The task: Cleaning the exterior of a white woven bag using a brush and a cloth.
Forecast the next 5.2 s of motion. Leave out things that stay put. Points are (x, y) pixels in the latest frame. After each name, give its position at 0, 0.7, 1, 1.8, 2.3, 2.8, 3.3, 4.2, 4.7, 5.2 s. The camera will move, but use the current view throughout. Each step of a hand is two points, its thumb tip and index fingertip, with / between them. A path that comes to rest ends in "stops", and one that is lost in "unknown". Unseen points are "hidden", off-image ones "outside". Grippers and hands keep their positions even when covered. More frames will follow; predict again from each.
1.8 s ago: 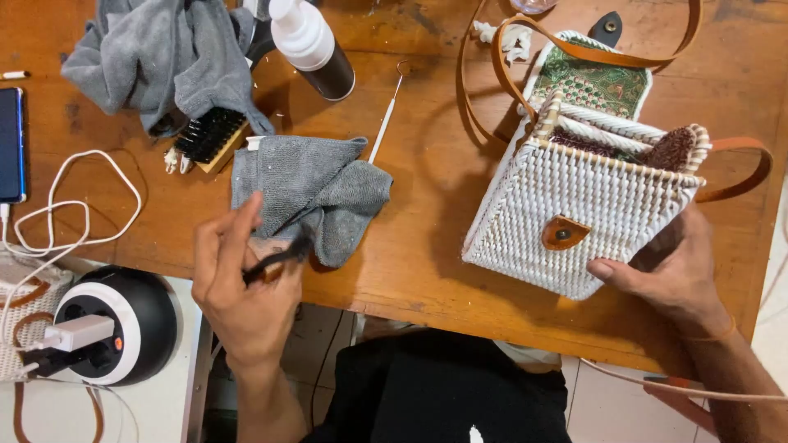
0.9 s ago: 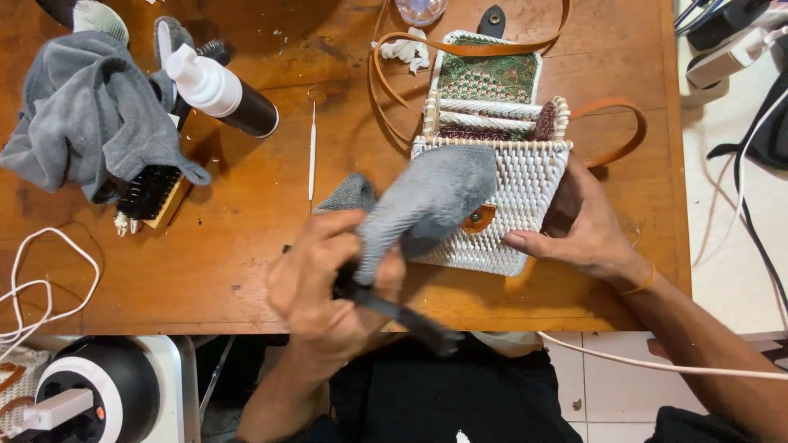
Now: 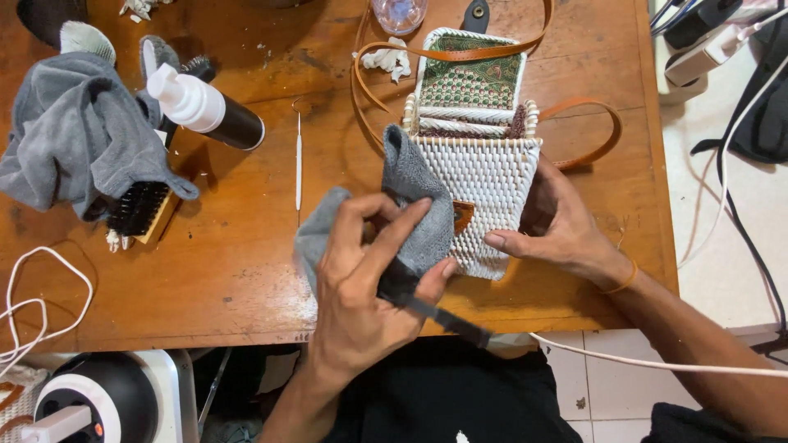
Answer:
white woven bag with leather strap: (472, 185) (470, 188) (466, 184) (466, 187) (462, 186) (459, 185) (462, 177) (468, 190) (453, 195) (462, 192)
small grey microfiber cloth: (388, 221) (395, 213) (386, 219) (352, 234) (350, 217) (349, 222) (368, 221) (416, 159) (427, 172) (442, 140)
slim black detailing brush: (412, 303) (432, 298) (426, 296) (329, 297) (332, 277) (328, 283) (427, 296) (450, 236) (497, 229) (486, 202)
left hand: (453, 264)/(422, 200) (441, 224)/(444, 199) (458, 256)/(438, 229) (351, 248)/(334, 209) (347, 239)/(348, 208) (353, 244)/(349, 211) (449, 253)/(450, 237) (478, 192)/(473, 184) (526, 191)/(515, 188) (506, 159)/(494, 150)

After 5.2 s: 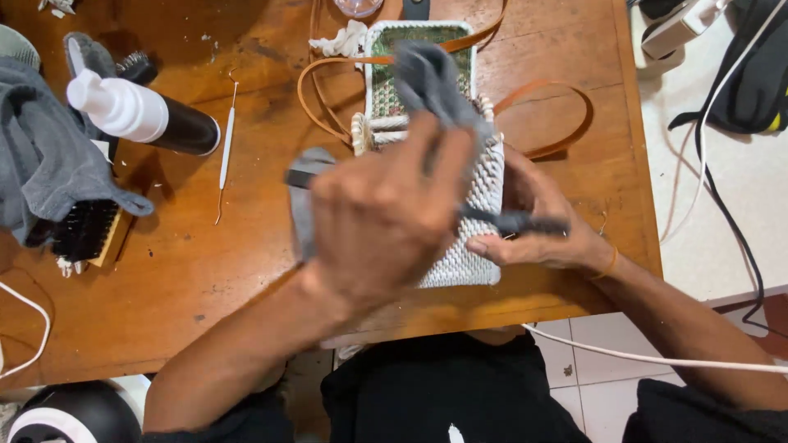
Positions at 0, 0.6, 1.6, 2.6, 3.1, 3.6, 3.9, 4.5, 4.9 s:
white woven bag with leather strap: (437, 187) (448, 241) (514, 180) (461, 167) (457, 160) (463, 156) (460, 153) (456, 169) (454, 170)
small grey microfiber cloth: (406, 141) (241, 284) (300, 250) (268, 254) stops
slim black detailing brush: (458, 212) (129, 376) (303, 273) (267, 203) stops
white double-ended metal pick: (227, 148) (227, 148) (227, 148) (226, 138) (232, 141) (209, 98) (192, 66) outside (339, 165)
left hand: (479, 157)/(465, 147) (189, 296)/(207, 253) (324, 274)/(324, 239) (240, 151)/(219, 160) (228, 154)/(222, 150) (110, 51)/(94, 25) (84, 16)/outside (120, 3)/outside (385, 184)/(394, 146)
right hand: (470, 241)/(469, 152) (515, 297)/(511, 212) (516, 263)/(522, 201) (497, 216)/(496, 150) (496, 205)/(494, 139) (498, 204)/(494, 135) stops

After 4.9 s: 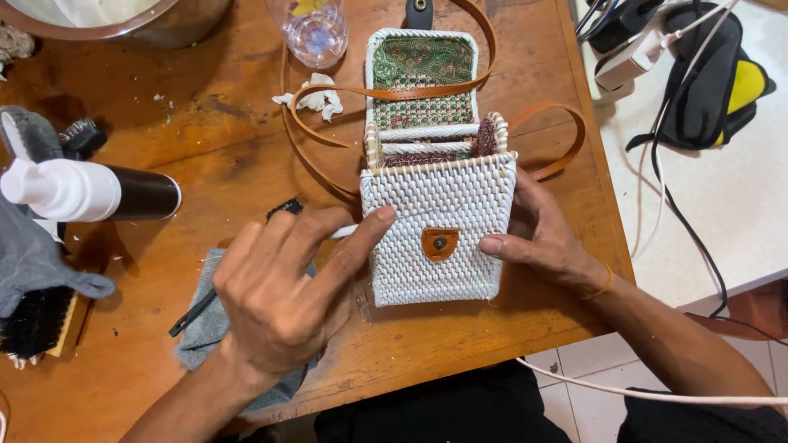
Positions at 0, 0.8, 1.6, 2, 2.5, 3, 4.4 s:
white double-ended metal pick: (326, 237) (362, 232) (362, 237) (370, 245) (379, 243) (381, 244) (391, 246)
left hand: (374, 245)/(381, 206) (372, 217)/(404, 200) (359, 231)/(409, 208) (356, 250)/(411, 215) (396, 237)/(419, 222) (386, 238)/(422, 222) (401, 235)/(432, 223)

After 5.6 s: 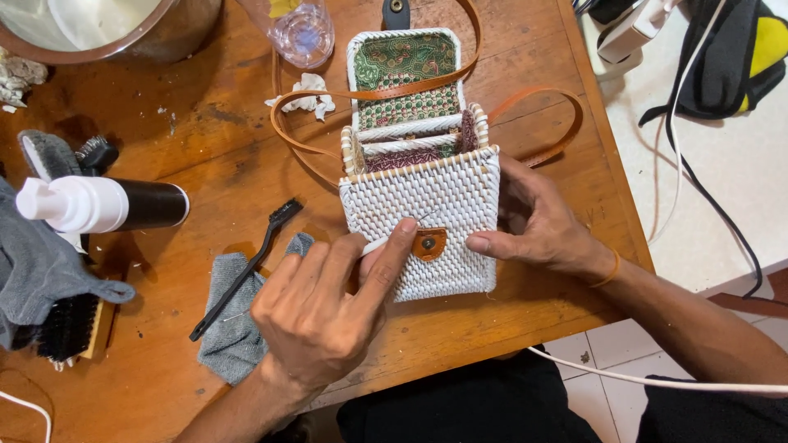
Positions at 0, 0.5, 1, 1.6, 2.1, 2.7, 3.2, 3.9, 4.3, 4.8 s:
white woven bag with leather strap: (422, 207) (427, 208) (438, 205) stops
white double-ended metal pick: (362, 251) (284, 252) (288, 261) (311, 266) (290, 272) (302, 268) (279, 273) (301, 272) (297, 283) (300, 262)
left hand: (382, 234)/(410, 222) (295, 247)/(338, 217) (327, 247)/(333, 233) (320, 247)/(345, 230) (311, 258)/(334, 236) (298, 278)/(341, 233) (308, 264)/(324, 237) (322, 263)/(340, 238) (321, 278)/(356, 263) (319, 252)/(340, 233)
right hand: (468, 244)/(449, 164) (471, 238)/(456, 166) (479, 235)/(465, 177) (479, 233)/(469, 175) (480, 232)/(468, 176) (478, 233)/(463, 171) stops

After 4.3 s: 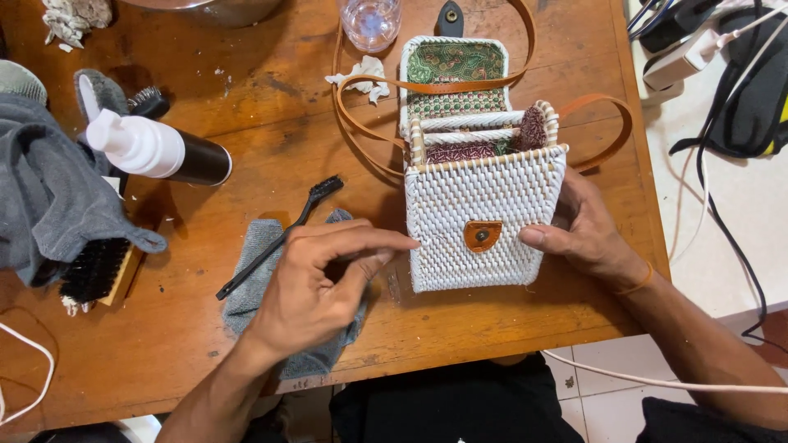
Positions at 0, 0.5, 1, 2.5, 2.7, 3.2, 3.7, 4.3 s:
white double-ended metal pick: (351, 255) (357, 234) (371, 243) (350, 243) (349, 238) (357, 234) stops
left hand: (373, 253)/(411, 242) (371, 229)/(405, 210) (376, 231)/(412, 205) (381, 251)/(396, 217) (388, 237)/(398, 210) stops

